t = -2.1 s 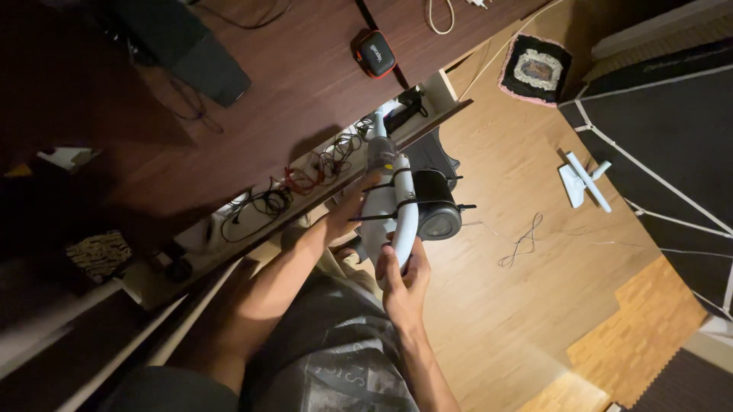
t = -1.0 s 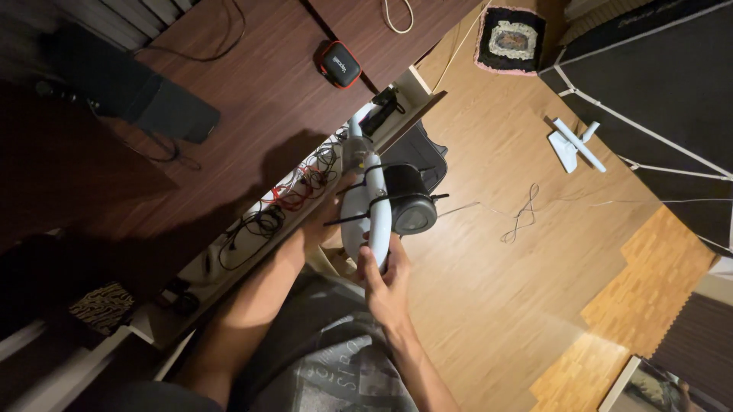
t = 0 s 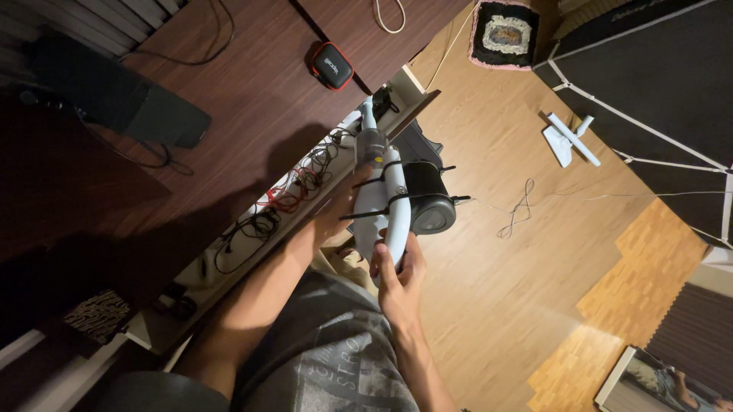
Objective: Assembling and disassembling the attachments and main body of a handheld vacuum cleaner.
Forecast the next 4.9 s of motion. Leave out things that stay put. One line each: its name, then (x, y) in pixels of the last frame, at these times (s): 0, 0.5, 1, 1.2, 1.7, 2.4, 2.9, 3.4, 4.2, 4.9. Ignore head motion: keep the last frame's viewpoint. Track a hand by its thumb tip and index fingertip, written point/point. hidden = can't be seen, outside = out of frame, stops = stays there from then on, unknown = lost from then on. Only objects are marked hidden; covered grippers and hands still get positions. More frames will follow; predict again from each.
light blue handheld vacuum with black cylinder strapped on: (386, 193) (380, 206) (380, 209) (381, 209) (383, 208) (373, 229) (372, 230) (336, 223) (293, 230) (281, 227)
left hand: (366, 176)/(382, 185) (363, 180)/(379, 188) (362, 185)/(380, 194) (363, 186)/(380, 193) (365, 184)/(383, 193) (351, 208)/(374, 215) (351, 212)/(373, 216) (319, 192)/(340, 200) (289, 195)/(303, 201) (256, 208)/(272, 208)
right hand: (379, 241)/(380, 239) (375, 255)/(376, 251) (374, 259)/(375, 255) (376, 258)/(376, 255) (378, 258)/(378, 255) (372, 285)/(372, 277) (374, 289)/(373, 279) (307, 288)/(316, 258) (330, 302)/(319, 297) (317, 187)/(298, 201)

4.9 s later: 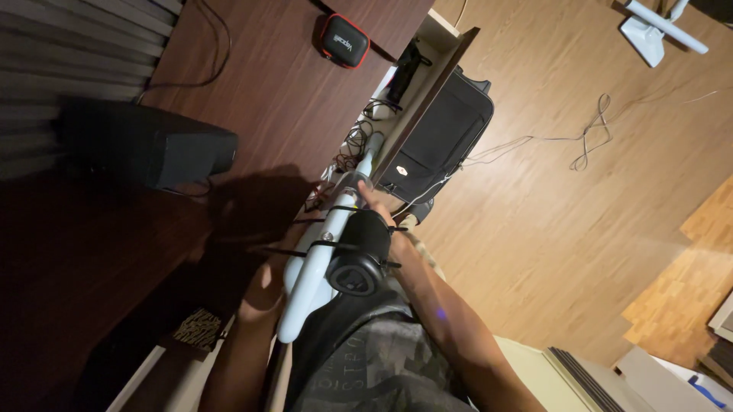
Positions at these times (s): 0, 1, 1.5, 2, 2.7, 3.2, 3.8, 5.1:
light blue handheld vacuum with black cylinder strapped on: (333, 231) (355, 230) (348, 246) (341, 252) (352, 265) (358, 257) (363, 262) (338, 337)
left hand: (304, 220)/(320, 214) (333, 308)/(320, 276) (351, 308)/(339, 304) (357, 312)/(346, 308) (375, 333)/(359, 328) (367, 318)/(353, 309) (370, 326)/(347, 299) outside/(335, 409)
right hand: (360, 182)/(344, 200) (363, 173)/(363, 185) (355, 191)/(356, 208) (340, 191)/(333, 208) (346, 202)/(334, 210) (360, 199)/(354, 218) (365, 198)/(349, 219) (333, 254)/(334, 272)

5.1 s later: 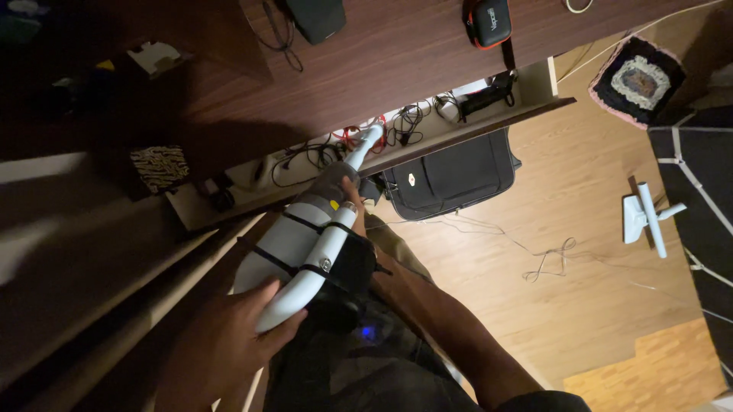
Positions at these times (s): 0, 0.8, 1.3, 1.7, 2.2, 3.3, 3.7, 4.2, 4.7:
light blue handheld vacuum with black cylinder strapped on: (315, 246) (339, 260) (343, 246) (343, 247) (351, 245) (358, 186) (359, 182) (378, 176) (389, 180)
left hand: (297, 318)/(283, 298) (362, 323)/(351, 317) (388, 318)/(360, 271) (392, 333)/(378, 295) (310, 240)/(324, 250) (332, 186)/(355, 170) (337, 181)/(364, 162) (347, 171)/(373, 163) (362, 175)/(387, 174)
right hand: (347, 181)/(336, 197) (474, 217)/(469, 209) (360, 290)/(373, 289) (369, 288)/(390, 286) (398, 293)/(401, 271) (376, 219)/(376, 194) (378, 216)/(366, 195) (402, 217)/(402, 188) (402, 233)/(403, 202)

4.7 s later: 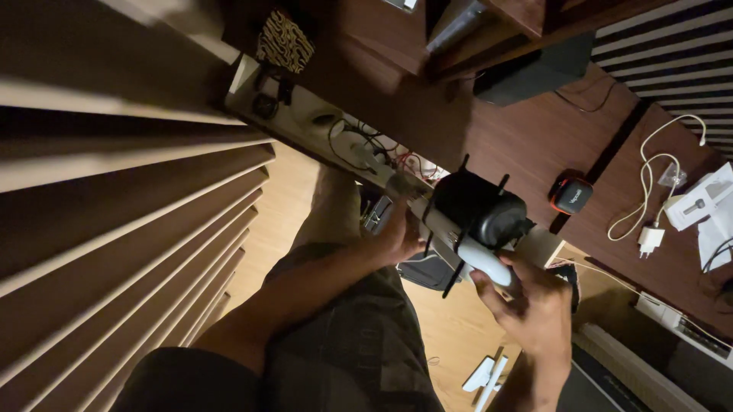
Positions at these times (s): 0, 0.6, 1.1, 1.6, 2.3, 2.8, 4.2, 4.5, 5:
light blue handheld vacuum with black cylinder strapped on: (454, 222) (431, 217) (342, 157) (341, 158) (362, 170) (358, 150) (363, 174) (348, 179) (348, 187)
left hand: (409, 193)/(426, 210) (379, 180)/(406, 187) (310, 144)/(337, 145) (308, 147)/(334, 153) (328, 156)/(359, 163) (331, 131)/(363, 143) (335, 147)/(349, 166) (321, 171)/(325, 152) (304, 150)/(333, 155)
right hand: (478, 274)/(497, 254) (464, 281)/(484, 258) (357, 201)/(368, 186) (345, 198)/(352, 175) (366, 209)/(375, 188) (353, 189)/(372, 169) (353, 225)/(377, 208) (356, 237)/(378, 220) (370, 256)/(386, 234)

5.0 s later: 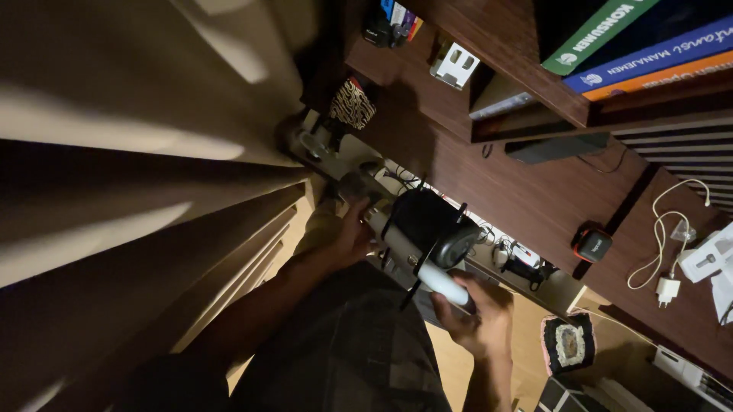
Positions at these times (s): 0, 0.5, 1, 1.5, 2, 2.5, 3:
light blue handheld vacuum with black cylinder strapped on: (410, 235) (403, 228) (409, 217) (411, 231) (435, 259) (474, 309) (490, 352)
left hand: (365, 200)/(388, 205) (357, 197)/(376, 207) (366, 185)/(381, 195) (364, 202)/(382, 213) (380, 226)/(399, 234) (419, 260)/(431, 274) (441, 293)/(456, 310)
right hand: (438, 296)/(453, 278) (431, 283)/(445, 267) (434, 272)/(449, 259) (447, 284)/(460, 268) (475, 325)/(492, 303) (519, 372)/(539, 359) outside

